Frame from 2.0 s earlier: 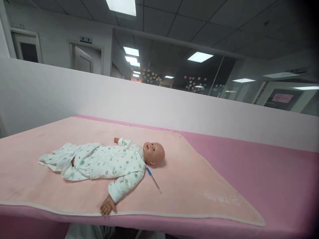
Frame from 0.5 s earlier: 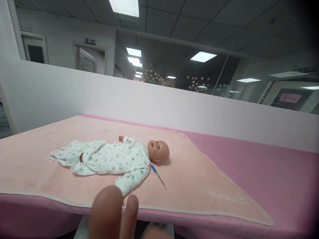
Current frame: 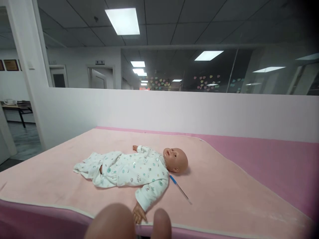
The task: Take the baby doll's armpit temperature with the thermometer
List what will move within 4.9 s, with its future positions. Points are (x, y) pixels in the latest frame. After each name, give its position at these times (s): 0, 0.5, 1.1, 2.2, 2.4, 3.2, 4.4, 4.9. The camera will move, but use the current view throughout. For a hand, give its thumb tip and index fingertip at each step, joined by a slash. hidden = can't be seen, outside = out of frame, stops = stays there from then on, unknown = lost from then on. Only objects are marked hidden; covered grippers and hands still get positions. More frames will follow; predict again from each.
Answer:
thermometer with blue end: (180, 189) (180, 189) (177, 187) (178, 162) (173, 169) (182, 188) (183, 191) (183, 191)

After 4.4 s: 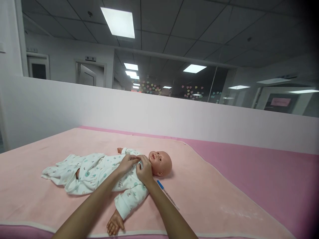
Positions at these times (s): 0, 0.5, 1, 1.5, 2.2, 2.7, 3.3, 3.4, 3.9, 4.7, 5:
left hand: (141, 159)/(143, 160) (141, 161)/(144, 159) (139, 161)/(143, 160) (131, 164)/(133, 160) (129, 161)/(131, 161) (130, 161)/(134, 159) (131, 164)/(132, 162) (130, 163)/(131, 163) (129, 162)/(132, 163) (119, 164)/(126, 162) (115, 167)/(118, 165)
right hand: (140, 165)/(136, 158) (142, 164)/(138, 157) (142, 165)/(137, 159) (137, 163)/(133, 160) (137, 162)/(134, 161) (137, 161)/(134, 162) (138, 163)/(135, 163) (138, 164)/(135, 165) (137, 164)/(134, 165) (139, 165)/(136, 168) (139, 164)/(137, 167)

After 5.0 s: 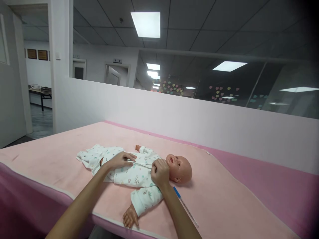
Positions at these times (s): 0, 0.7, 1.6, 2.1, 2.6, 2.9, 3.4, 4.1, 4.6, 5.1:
left hand: (133, 165)/(136, 164) (136, 165)/(137, 164) (135, 164)/(133, 165) (158, 167)/(158, 163) (149, 149)/(150, 154) (150, 149)/(151, 156) (147, 153)/(150, 154) (149, 162)/(149, 152) stops
right hand: (156, 166)/(153, 169) (157, 166)/(153, 168) (164, 183)/(161, 172) (199, 214)/(197, 222) (157, 160)/(155, 163) (156, 159)/(154, 161) (157, 160)/(154, 161) (164, 157)/(161, 158) (186, 154)/(184, 162) (185, 156)/(178, 160)

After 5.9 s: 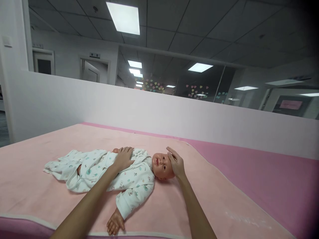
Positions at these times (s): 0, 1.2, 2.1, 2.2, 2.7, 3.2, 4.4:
thermometer with blue end: hidden (146, 158) (149, 146) (146, 146) (168, 184) (174, 190) (174, 190)
left hand: (134, 159)/(135, 150) (137, 154)/(137, 157) (133, 146)/(137, 144) (126, 144)/(129, 144) (146, 170)/(148, 161) (144, 169)/(148, 153) (144, 164)/(147, 162)
right hand: (168, 153)/(166, 149) (146, 161)/(145, 163) (165, 144)/(164, 145) (161, 145)/(161, 145) (180, 188)/(181, 188) (154, 166)/(152, 168) (147, 163)/(143, 163)

